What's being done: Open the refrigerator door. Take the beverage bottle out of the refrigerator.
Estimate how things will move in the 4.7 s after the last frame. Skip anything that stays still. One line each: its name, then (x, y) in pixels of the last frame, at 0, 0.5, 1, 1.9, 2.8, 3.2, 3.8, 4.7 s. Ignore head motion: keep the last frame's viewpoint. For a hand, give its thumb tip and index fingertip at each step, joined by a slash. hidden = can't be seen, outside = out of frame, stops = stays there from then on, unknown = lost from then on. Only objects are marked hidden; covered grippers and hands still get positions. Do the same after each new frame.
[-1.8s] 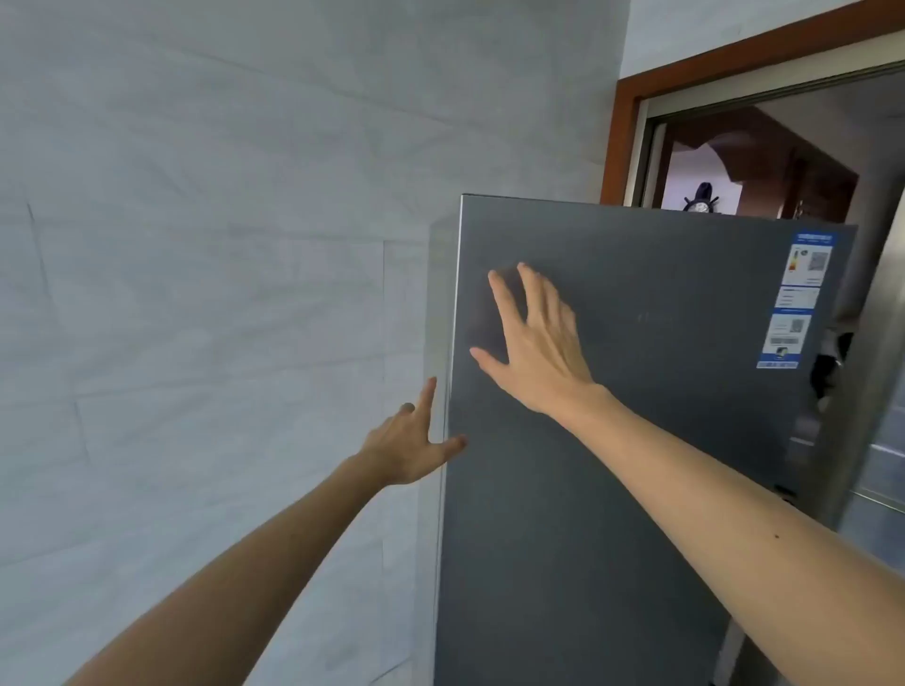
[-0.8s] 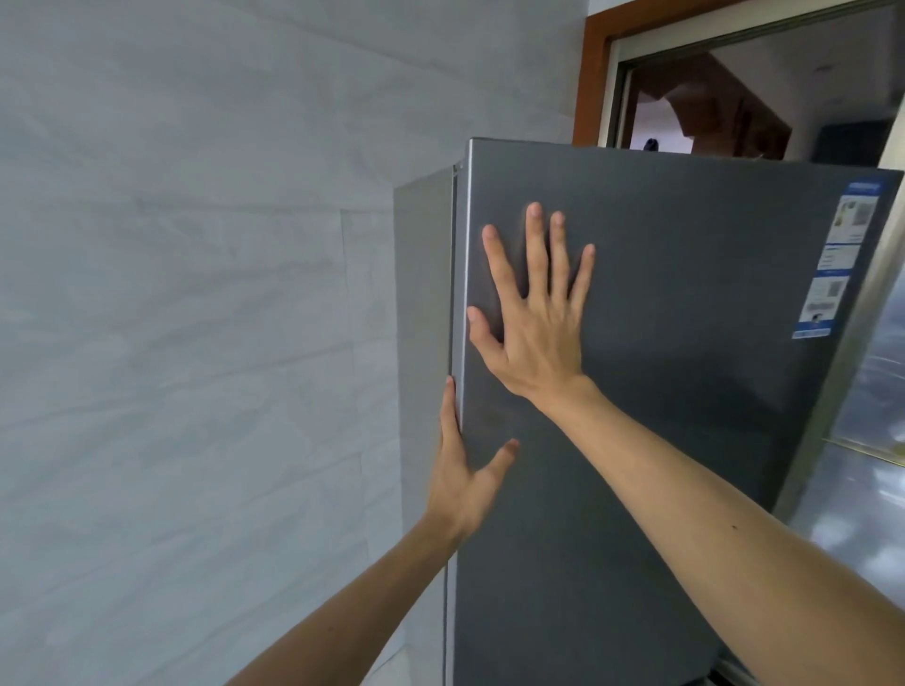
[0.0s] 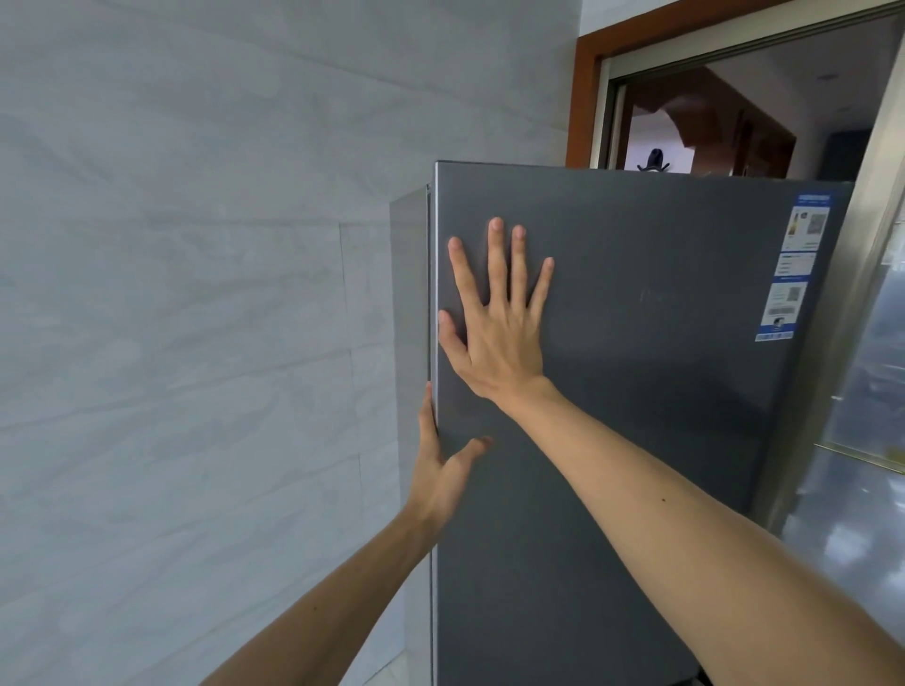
gray refrigerator door: (611, 427) (627, 448) (666, 483) outside (887, 538) (860, 514) (799, 425) (799, 425)
left hand: (493, 441)/(437, 380) (502, 478)/(444, 412) (664, 617)/(557, 491) outside outside outside outside outside/(605, 538)
right hand: (445, 305)/(462, 240) (473, 326)/(498, 244) (612, 387)/(697, 259) unknown

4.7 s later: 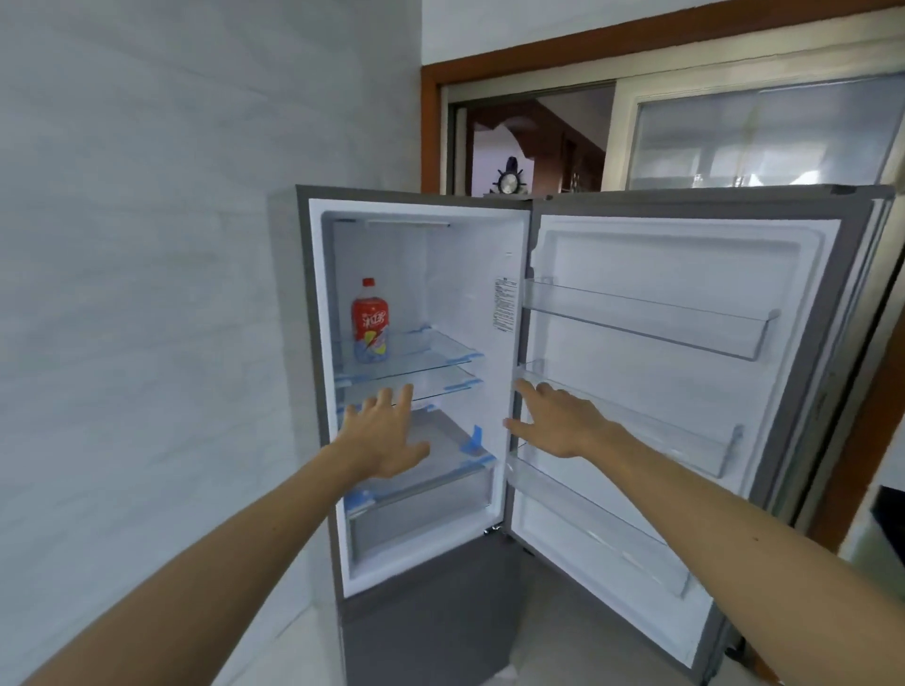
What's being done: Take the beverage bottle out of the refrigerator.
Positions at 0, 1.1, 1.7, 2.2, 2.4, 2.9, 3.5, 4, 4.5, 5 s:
red-labeled iced tea bottle: (371, 324) (371, 324) (371, 324) (371, 324) (373, 323) (371, 324) (391, 304) (413, 308) (435, 317) (443, 321)
red bottle cap: (369, 281) (369, 281) (369, 281) (369, 281) (369, 281) (368, 282) (391, 257) (414, 255) (440, 254) (448, 254)
left hand: (429, 441)/(407, 379) (411, 379)/(383, 342) (403, 365)/(379, 336) (379, 354)/(353, 331) (378, 350)/(349, 331) (383, 348)/(355, 338) (403, 320)/(383, 319) (415, 318)/(410, 327) (388, 324)/(413, 347) (389, 328)/(418, 353)
right hand: (504, 419)/(518, 380) (450, 358)/(454, 332) (434, 351)/(434, 328) (387, 321)/(391, 297) (369, 315)/(379, 292) (368, 317)/(368, 296) (391, 295)/(389, 272) (414, 296)/(412, 271) (446, 301)/(439, 274) (454, 303)/(447, 273)

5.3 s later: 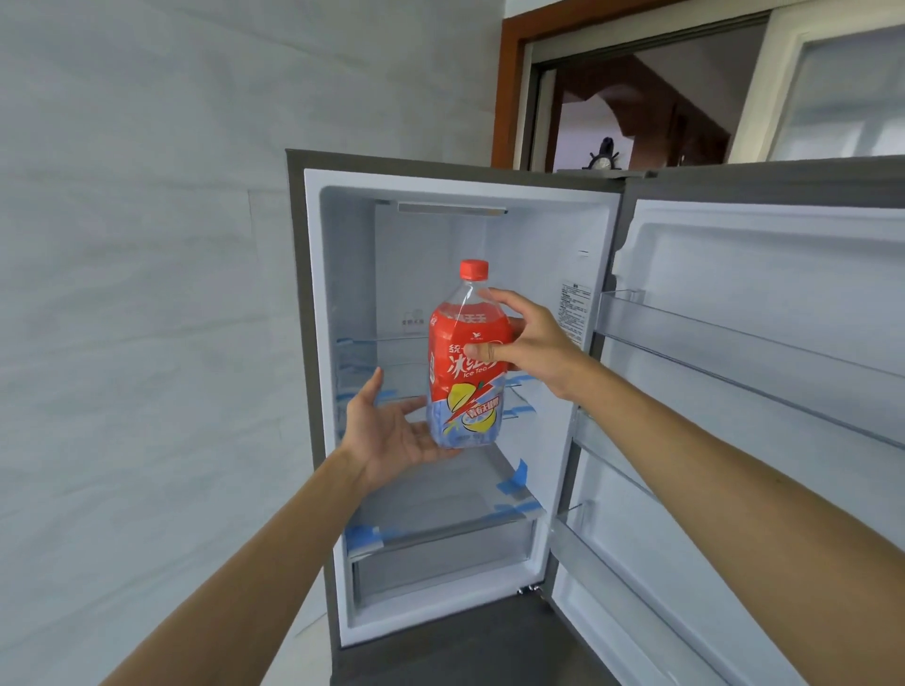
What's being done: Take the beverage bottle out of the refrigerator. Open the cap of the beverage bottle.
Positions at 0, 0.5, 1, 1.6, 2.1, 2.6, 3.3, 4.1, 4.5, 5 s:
red-labeled iced tea bottle: (468, 364) (451, 400) (578, 472) outside hidden hidden hidden hidden hidden hidden
red bottle cap: (474, 269) (461, 298) (609, 351) hidden hidden hidden hidden hidden hidden hidden
left hand: (389, 367)/(439, 402) (378, 391)/(432, 438) (490, 436)/(544, 497) outside unknown
right hand: (467, 348)/(477, 296) (434, 385)/(467, 328) (559, 461)/(604, 389) unknown

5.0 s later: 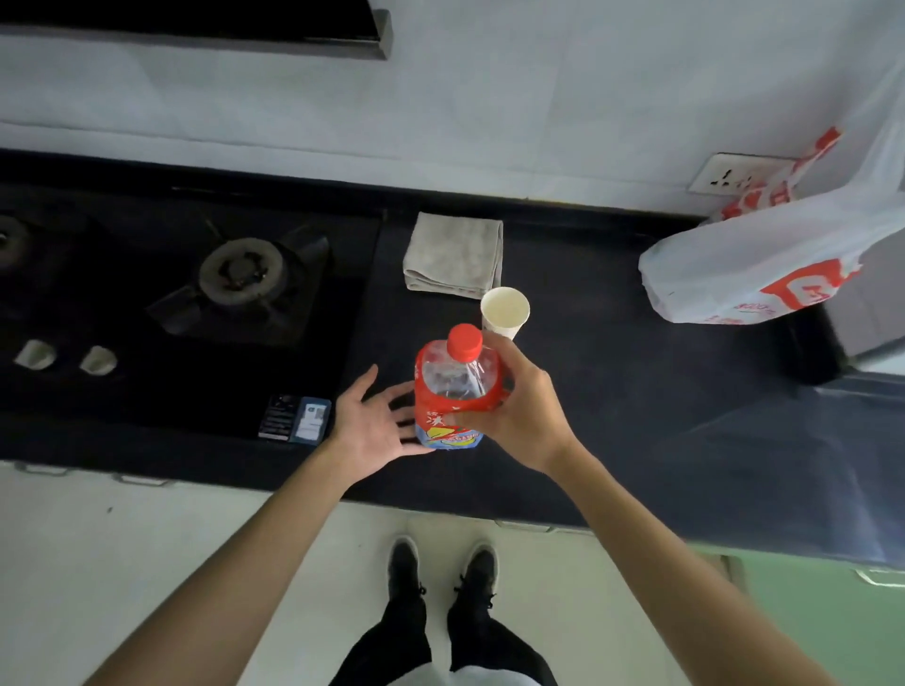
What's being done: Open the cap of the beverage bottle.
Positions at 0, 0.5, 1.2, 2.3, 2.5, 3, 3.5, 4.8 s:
red-labeled iced tea bottle: (457, 392) (431, 392) (440, 397) (434, 400) stops
red bottle cap: (465, 342) (438, 357) (446, 369) (441, 366) stops
left hand: (386, 367)/(425, 389) (376, 381)/(403, 388) (431, 449)/(423, 383) (451, 428)/(449, 351) (451, 428)/(447, 354) stops
right hand: (442, 416)/(467, 339) (411, 420)/(443, 345) (412, 429)/(446, 356) (412, 363)/(457, 368) (420, 376)/(431, 347) (416, 372)/(426, 347) (417, 373)/(443, 343) (433, 380)/(425, 352)

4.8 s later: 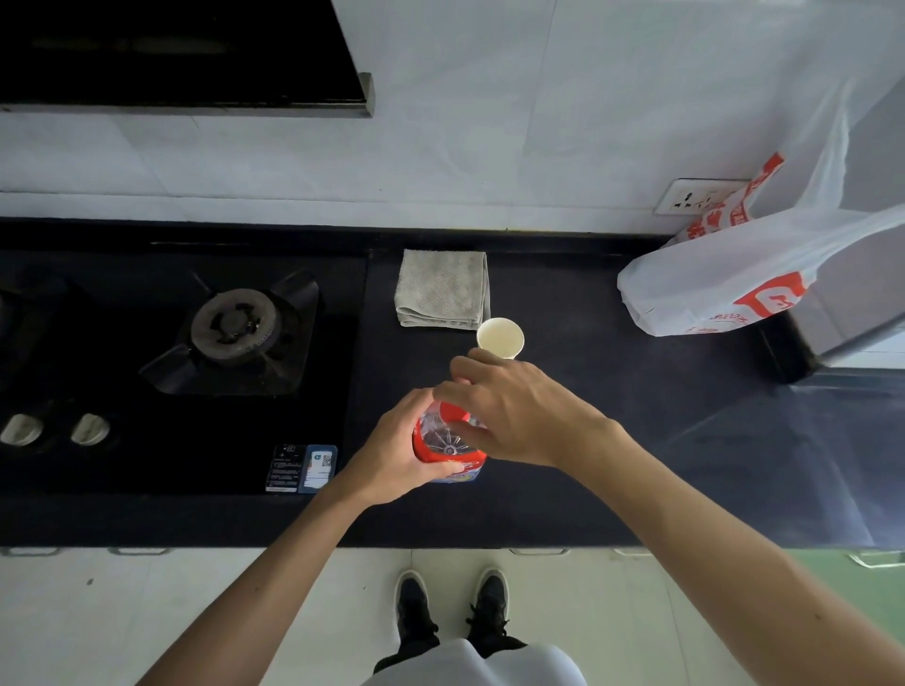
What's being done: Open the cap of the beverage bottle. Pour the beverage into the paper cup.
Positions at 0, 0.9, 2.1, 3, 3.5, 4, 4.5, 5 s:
red-labeled iced tea bottle: (448, 441) (455, 434) (461, 432) (459, 433) (492, 408) (570, 257) (590, 76) outside
red bottle cap: (454, 412) (566, 456) (582, 464) stops
white paper cup: (499, 341) (499, 341) (499, 341) (538, 348) (609, 344) (718, 211) (793, 76) outside
left hand: (469, 462)/(451, 394) (466, 464)/(457, 391) (474, 466)/(458, 388) (475, 470)/(449, 385) (512, 434)/(482, 357) (602, 271)/(579, 174) (651, 90)/outside outside
right hand: (450, 422)/(438, 395) (563, 471)/(567, 461) (502, 371)/(527, 314) (525, 371)/(541, 321) (591, 358)/(614, 302) (703, 222)/(736, 150) (776, 94)/outside outside

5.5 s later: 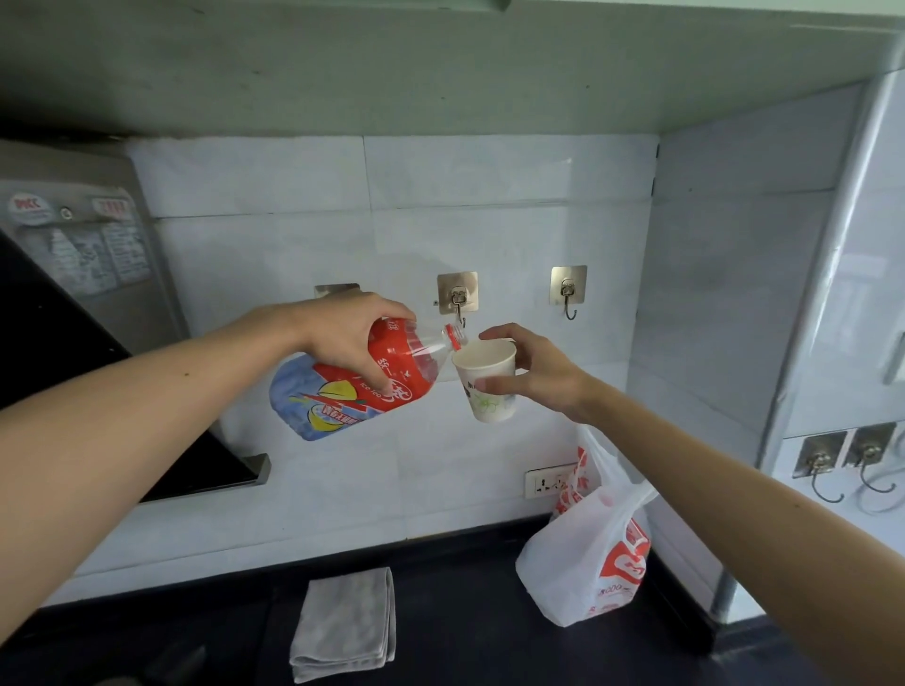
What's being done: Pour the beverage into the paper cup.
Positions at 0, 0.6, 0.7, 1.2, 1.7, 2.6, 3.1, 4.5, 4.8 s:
red-labeled iced tea bottle: (359, 379) (352, 367) (353, 365) (356, 363) (348, 368) (345, 550) (343, 637) outside outside
white paper cup: (486, 379) (482, 391) (483, 393) (489, 401) (491, 410) (506, 395) (498, 519) outside outside
left hand: (398, 390)/(416, 332) (381, 387)/(413, 331) (380, 388)/(414, 333) (383, 385)/(420, 332) (374, 390)/(410, 337) (376, 562)/(395, 492) (369, 653)/(361, 566) outside outside
right hand: (478, 386)/(481, 340) (476, 396)/(474, 351) (476, 400)/(474, 354) (481, 409)/(479, 363) (483, 416)/(480, 371) (497, 397)/(504, 361) (489, 533)/(493, 480) outside/(385, 662) outside/(373, 671)

